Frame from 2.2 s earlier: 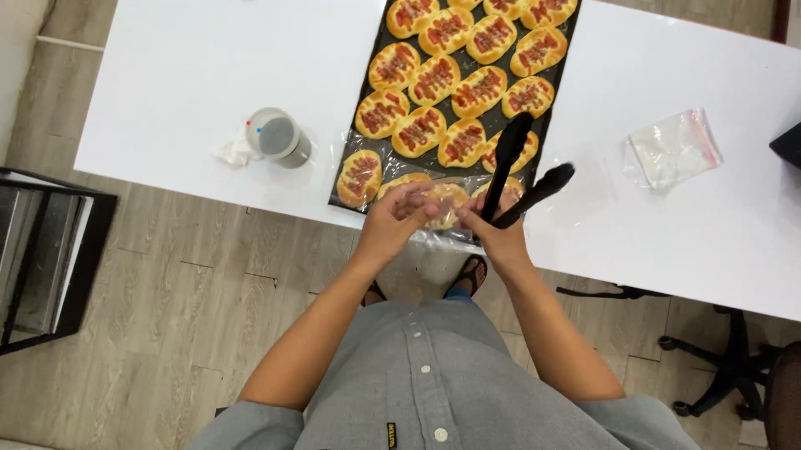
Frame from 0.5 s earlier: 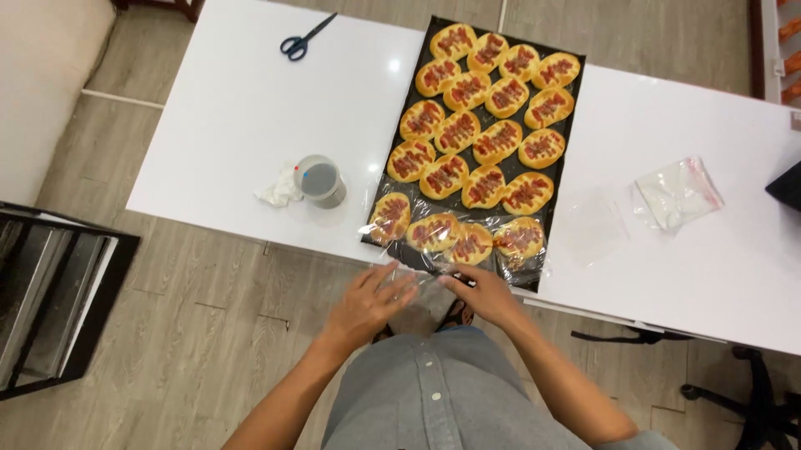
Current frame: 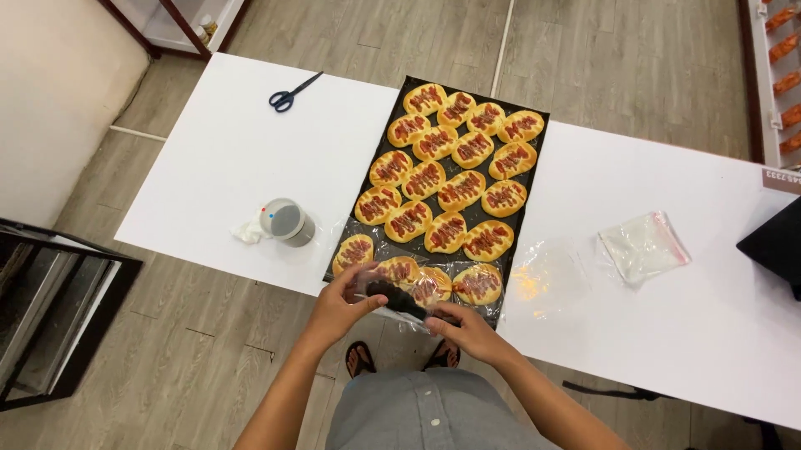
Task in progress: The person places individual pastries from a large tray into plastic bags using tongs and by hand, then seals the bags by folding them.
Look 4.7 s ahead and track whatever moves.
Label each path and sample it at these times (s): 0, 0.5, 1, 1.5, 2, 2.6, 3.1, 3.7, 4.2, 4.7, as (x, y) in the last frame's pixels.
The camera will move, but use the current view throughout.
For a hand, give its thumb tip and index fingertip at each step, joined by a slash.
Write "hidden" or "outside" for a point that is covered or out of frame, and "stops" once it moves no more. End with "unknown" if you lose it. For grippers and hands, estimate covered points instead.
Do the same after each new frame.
black tongs: (407, 304) (390, 306) (408, 289) (446, 261) (452, 251) (460, 237) (451, 246) (392, 255) (374, 257) (380, 251)
oval topped pastry: (446, 233) (446, 233) (446, 233) (446, 233) (448, 228) (449, 212) (433, 220) (373, 227) (359, 233) (366, 224)
clear plastic bag: (394, 300) (374, 301) (322, 250) (307, 246) (318, 245) (336, 217) (345, 219) (343, 185) (330, 164) (353, 183)
left hand: (389, 301)/(376, 261) (361, 284)/(364, 262) (298, 220)/(312, 224) (275, 214)/(297, 224) (285, 210)/(307, 222) (308, 183)/(333, 200) (319, 185)/(341, 202) (332, 164)/(343, 160) (323, 131)/(326, 134) (346, 154)/(349, 153)
right hand: (428, 319)/(420, 311) (399, 321)/(407, 307) (412, 292)/(412, 297) (445, 252)/(444, 278) (445, 258)/(453, 270) (459, 255)/(467, 251) (456, 265)/(461, 256) (392, 270)/(400, 253) (378, 276)/(383, 260) (384, 270)/(392, 254)

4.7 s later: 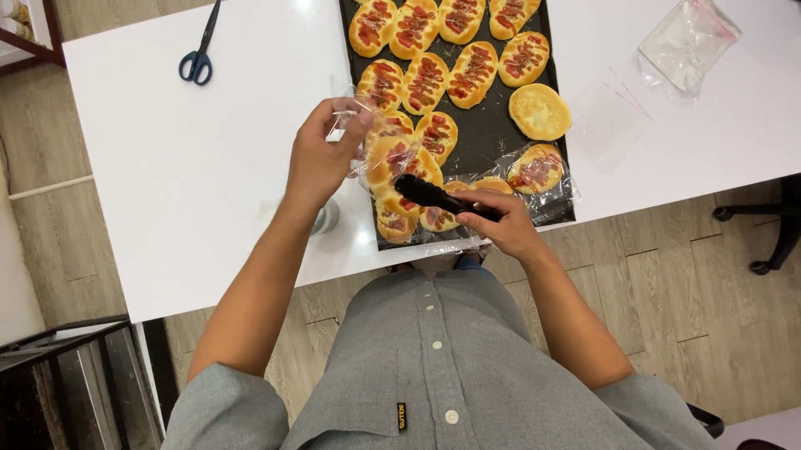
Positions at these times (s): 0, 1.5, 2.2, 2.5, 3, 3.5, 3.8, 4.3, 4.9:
black tongs: (442, 200) (453, 162) (425, 186) (583, 193) (607, 107) (638, 95) (482, 203) (375, 313) (389, 375)
oval topped pastry: (403, 175) (429, 120) (389, 132) (454, 134) (486, 138) stops
clear plastic bag: (378, 140) (428, 120) (389, 132) (456, 140) (487, 140) stops
clear plastic bag: hidden hidden hidden (612, 126) (612, 126) (561, 173) (480, 260) (347, 356) (361, 392)
left hand: (369, 112)/(360, 106) (435, 178)/(430, 184) (374, 135)/(377, 138) (446, 130)/(430, 131) (495, 181)/(474, 158) (575, 205)/(515, 156) (485, 288)/(452, 242) (333, 384)/(323, 374) (367, 389)/(358, 376)
right hand: (458, 218)/(456, 196) (466, 194)/(469, 169) (432, 219)/(453, 200) (591, 225)/(593, 239) (622, 125)/(627, 117) (594, 152)/(596, 137) (480, 245)/(481, 237) (408, 359)/(404, 321) (397, 387)/(387, 361)

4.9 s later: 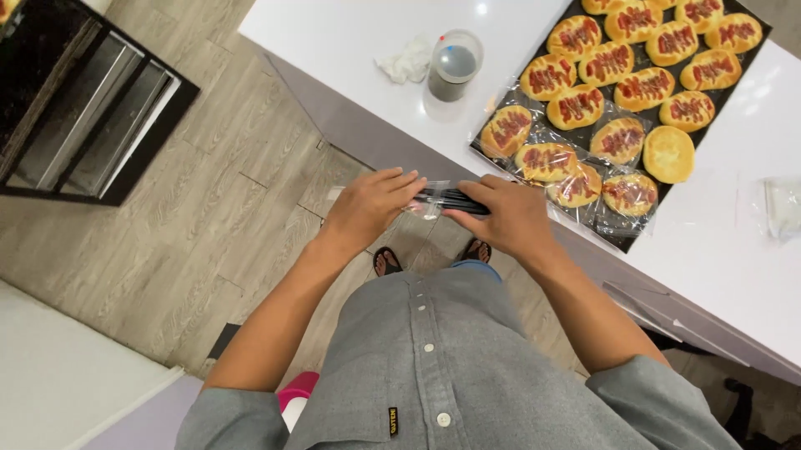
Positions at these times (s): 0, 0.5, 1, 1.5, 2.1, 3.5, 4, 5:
black tongs: (448, 199) (557, 202) (617, 204) (709, 185) (687, 170) (681, 161) (692, 166) (703, 210)
oval topped pastry: (668, 154) (668, 154) (668, 154) (668, 154) (670, 141) (646, 137) (629, 142) (651, 149)
clear plastic bag: (407, 200) (538, 219) (586, 208) (566, 151) (542, 113) (567, 98) (631, 149) (654, 151)
left hand: (413, 201)/(420, 183) (555, 206)/(547, 171) (622, 155)/(619, 163) (573, 90)/(574, 106) (552, 27)/(554, 53) (584, 36)/(572, 56) (693, 91)/(658, 96) (691, 147)/(695, 122)
right hand: (447, 212)/(456, 188) (574, 219)/(568, 205) (637, 221)/(623, 214) (707, 204)/(717, 202) (675, 187)/(706, 188) (688, 183)/(678, 186) (708, 189)/(698, 182) (701, 235)/(716, 219)

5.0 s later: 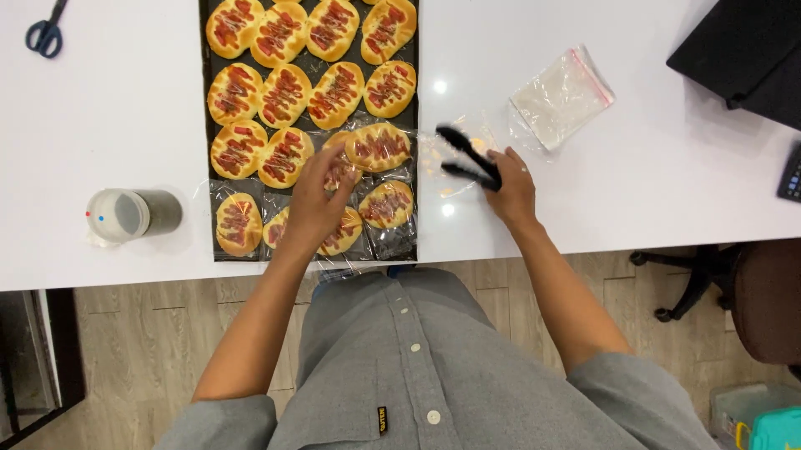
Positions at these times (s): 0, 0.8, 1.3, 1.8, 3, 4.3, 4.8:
black tongs: (473, 160) (332, 221) (215, 220) (214, 270) (255, 242) (285, 184) (269, 185)
oval topped pastry: (285, 157) (285, 157) (285, 157) (285, 157) (285, 157) (270, 152) (258, 136)
clear plastic bag: (461, 156) (301, 248) (204, 260) (196, 255) (246, 247) (97, 197) (79, 189)
left hand: (354, 175)/(344, 146) (268, 235)/(275, 232) (151, 275)/(153, 258) (154, 271)/(149, 256) (179, 207)/(203, 207) (38, 152)/(73, 161) (22, 146)/(55, 155)
right hand: (484, 185)/(489, 161) (304, 265)/(314, 243) (200, 261)/(212, 246) (221, 284)/(230, 259) (272, 251)/(275, 237) (278, 204)/(310, 205) (264, 203)/(288, 188)

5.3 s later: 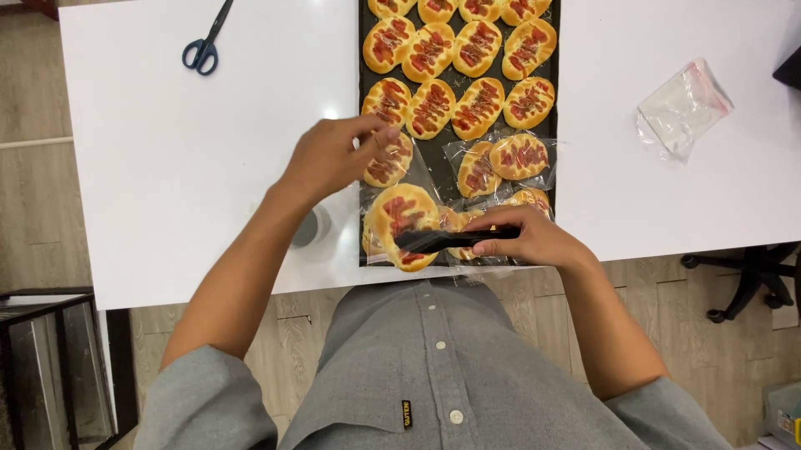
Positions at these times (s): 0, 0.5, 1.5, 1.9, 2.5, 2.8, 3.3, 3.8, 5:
black tongs: (453, 238) (431, 227) (391, 205) (458, 240) (598, 193) (685, 93) (684, 107) (629, 151) (521, 240)
oval topped pastry: (405, 226) (396, 211) (378, 169) (442, 217) (430, 179) (446, 173) stops
clear plastic bag: (394, 175) (401, 194) (379, 175) (441, 221) (432, 188) (445, 175) stops
pack of plastic bags: (685, 108) (685, 108) (685, 108) (685, 108) (685, 108) (685, 108) (643, 129) (602, 181) (415, 229)
left hand: (394, 127)/(391, 142) (386, 143)/(393, 140) (353, 196)/(351, 178) (417, 161)/(414, 159) (418, 157)/(411, 164) (430, 149)/(420, 138) (487, 212)/(492, 204) (404, 230)/(416, 225) (373, 219)/(343, 228)
right hand: (470, 254)/(460, 229) (449, 239)/(445, 218) (397, 228)/(405, 224) (476, 254)/(477, 259) (611, 219)/(608, 233) (662, 136)/(675, 137) (654, 143)/(665, 142) (619, 180)/(625, 180) (437, 248)/(462, 253)

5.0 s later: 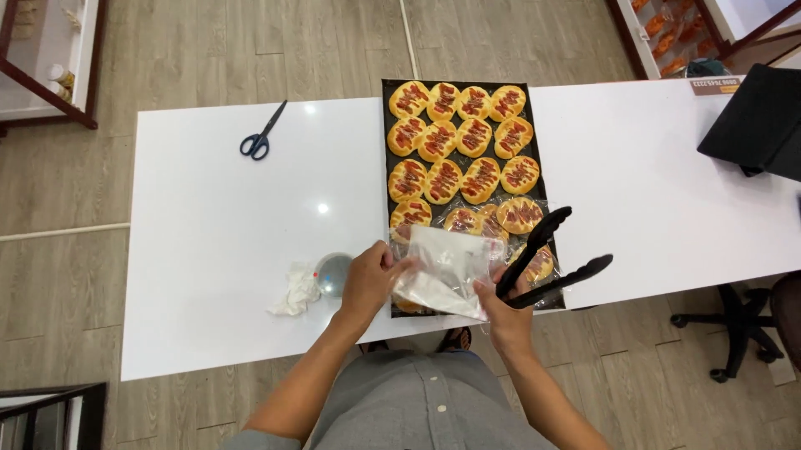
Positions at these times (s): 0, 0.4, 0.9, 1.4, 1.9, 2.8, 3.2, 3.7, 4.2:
black tongs: (546, 266) (603, 293) (662, 334) (667, 322) (663, 300) (733, 189) (681, 211) (629, 224) (570, 231)
pack of plastic bags: (448, 271) (498, 278) (570, 327) (575, 323) (570, 294) (638, 218) stops
bunch of loose clear plastic bags: hidden hidden hidden hidden hidden (607, 217) (610, 222) (590, 221) (590, 221)
clear plastic bag: hidden hidden hidden hidden hidden hidden hidden (564, 273) (528, 278)
left hand: (415, 260)/(388, 271) (440, 285)/(447, 280) (571, 345)/(580, 318) (579, 342)/(565, 320) (589, 306)/(583, 285) (613, 226)/(587, 211) (600, 223)/(595, 220) (561, 263)/(546, 248) (508, 275)/(499, 264)
right hand: (474, 282)/(496, 284) (526, 293)/(548, 298) (598, 342)/(614, 335) (611, 331)/(624, 322) (610, 312)/(612, 292) (698, 214)/(704, 212) (654, 236)/(659, 239) (580, 255)/(589, 244) (580, 281)/(557, 258)

